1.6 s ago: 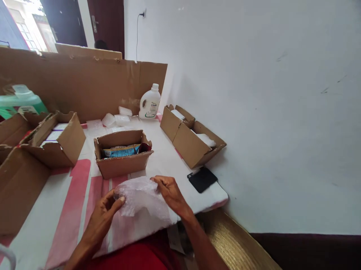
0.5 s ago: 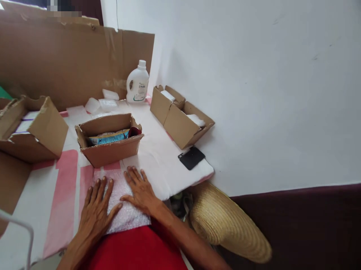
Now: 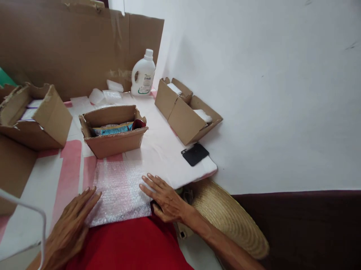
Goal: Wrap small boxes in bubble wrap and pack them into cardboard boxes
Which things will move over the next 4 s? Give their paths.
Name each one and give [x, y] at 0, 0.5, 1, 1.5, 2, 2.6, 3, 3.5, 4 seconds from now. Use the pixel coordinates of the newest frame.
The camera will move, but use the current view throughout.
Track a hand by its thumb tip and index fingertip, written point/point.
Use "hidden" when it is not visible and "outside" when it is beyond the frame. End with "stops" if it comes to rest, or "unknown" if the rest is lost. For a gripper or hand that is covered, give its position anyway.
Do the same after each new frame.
clear bubble wrap sheet: [120, 192] [121, 192] [124, 189] [121, 189] [122, 184] [127, 182] [135, 182] [138, 180] [137, 183]
left hand: [88, 218]/[99, 196] [93, 219]/[103, 206] [104, 203]/[102, 202] [104, 198]/[95, 184] [117, 206]/[123, 194] [114, 204]/[124, 193] [126, 206]/[135, 192] [129, 204]/[135, 196] [129, 192]/[127, 186]
right hand: [153, 204]/[139, 185] [151, 200]/[139, 196] [149, 185]/[150, 193] [145, 182]/[148, 188] [128, 202]/[126, 187] [137, 194]/[134, 192] [146, 193]/[139, 186] [139, 199]/[135, 199] [149, 194]/[147, 198]

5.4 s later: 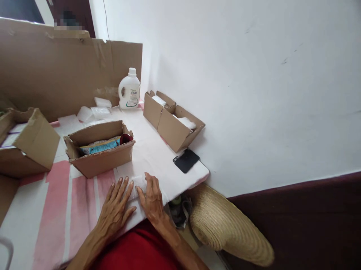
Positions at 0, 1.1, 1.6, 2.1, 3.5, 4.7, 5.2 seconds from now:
clear bubble wrap sheet: [134, 189] [127, 152] [108, 148] [107, 148] [165, 130] stops
cardboard box with blue snack packet: [100, 150] [100, 150] [100, 150] [100, 150] [109, 159] [168, 139] [163, 137]
left hand: [132, 204]/[133, 185] [108, 171]/[109, 148] [91, 148]/[98, 144] [87, 144]/[90, 150] [86, 181]/[81, 168] [152, 128]/[146, 124] [42, 133]/[26, 125]
right hand: [139, 187]/[142, 174] [128, 160]/[123, 154] [106, 149]/[105, 145] [110, 141]/[110, 144] [133, 174]/[135, 158] [165, 163]/[177, 157] [121, 163]/[119, 160]

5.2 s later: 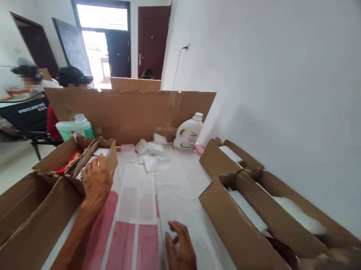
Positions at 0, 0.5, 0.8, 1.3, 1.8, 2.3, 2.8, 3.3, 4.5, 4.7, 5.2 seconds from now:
cardboard box with white and purple cartons: [97, 164] [104, 172] [120, 181] [149, 180] [148, 187] stops
clear bubble wrap sheet: hidden [156, 157] [160, 151] [210, 147] outside outside outside outside outside outside outside
left hand: [113, 167]/[106, 156] [107, 182]/[109, 178] [106, 203]/[116, 194] [139, 193]/[147, 193] outside/[163, 251] outside outside outside/[136, 250] outside outside outside
right hand: [171, 233]/[168, 224] [152, 165]/[151, 163] [167, 150]/[163, 152] [230, 146]/[222, 150] [224, 264]/outside [204, 266]/[197, 260] outside outside/[149, 244] outside outside outside

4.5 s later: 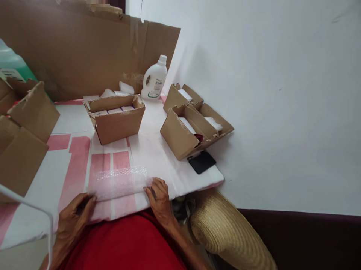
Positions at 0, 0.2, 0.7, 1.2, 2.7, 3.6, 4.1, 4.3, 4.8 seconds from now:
clear bubble wrap sheet: [121, 183] [117, 184] [116, 185] [120, 181] [132, 174] [135, 175] [138, 172] [139, 171] [141, 171]
left hand: [96, 200]/[93, 197] [95, 198]/[88, 186] [96, 197]/[88, 181] [112, 207]/[120, 195] [126, 202]/[133, 183] [124, 186]/[125, 186] [128, 190]/[130, 179] [128, 191]/[137, 184] [133, 183]/[140, 181]
right hand: [147, 187]/[145, 189] [146, 185]/[146, 189] [146, 186]/[147, 188] [157, 182]/[153, 179] [139, 197]/[136, 193] [144, 185]/[142, 186] [146, 181]/[145, 184] [149, 179]/[148, 182] [142, 192]/[145, 177]

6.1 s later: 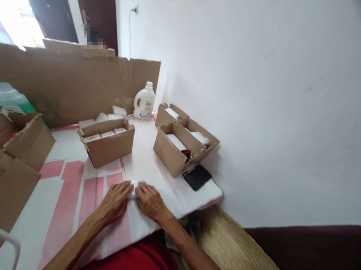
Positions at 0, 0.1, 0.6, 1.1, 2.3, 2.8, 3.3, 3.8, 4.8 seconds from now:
cardboard box with white and purple cartons: [108, 143] [108, 143] [103, 140] [105, 137] [99, 148] [127, 116] [153, 114] [154, 121] [156, 120]
clear bubble wrap sheet: [134, 189] [135, 185] [109, 135] [107, 143] [155, 113] stops
left hand: [124, 198]/[134, 188] [122, 187]/[133, 179] [93, 154]/[100, 145] [100, 142]/[104, 141] [85, 168]/[74, 161] [114, 122]/[110, 119] [140, 111]/[139, 112] [150, 129]/[140, 122] [118, 118]/[117, 119]
right hand: [138, 198]/[135, 190] [140, 184]/[138, 187] [111, 127]/[111, 129] [103, 135]/[115, 141] [124, 155]/[126, 144] [135, 138]/[146, 122] [142, 133]/[158, 129] [143, 152]/[151, 139] [144, 161]/[148, 151]

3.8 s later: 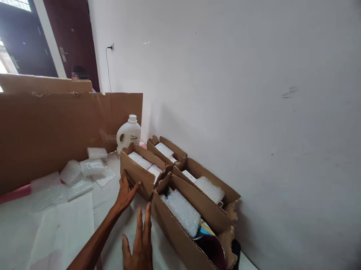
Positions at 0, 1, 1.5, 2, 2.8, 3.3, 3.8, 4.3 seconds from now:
clear bubble wrap sheet: [96, 170] [96, 170] [96, 170] [93, 170] outside hidden hidden hidden
left hand: [138, 181]/[124, 169] [90, 170]/[89, 171] outside outside outside outside outside outside
right hand: [131, 233]/[141, 208] [135, 244]/[138, 224] [106, 208]/[104, 196] [99, 175]/[96, 175] [188, 237]/[188, 248] unknown

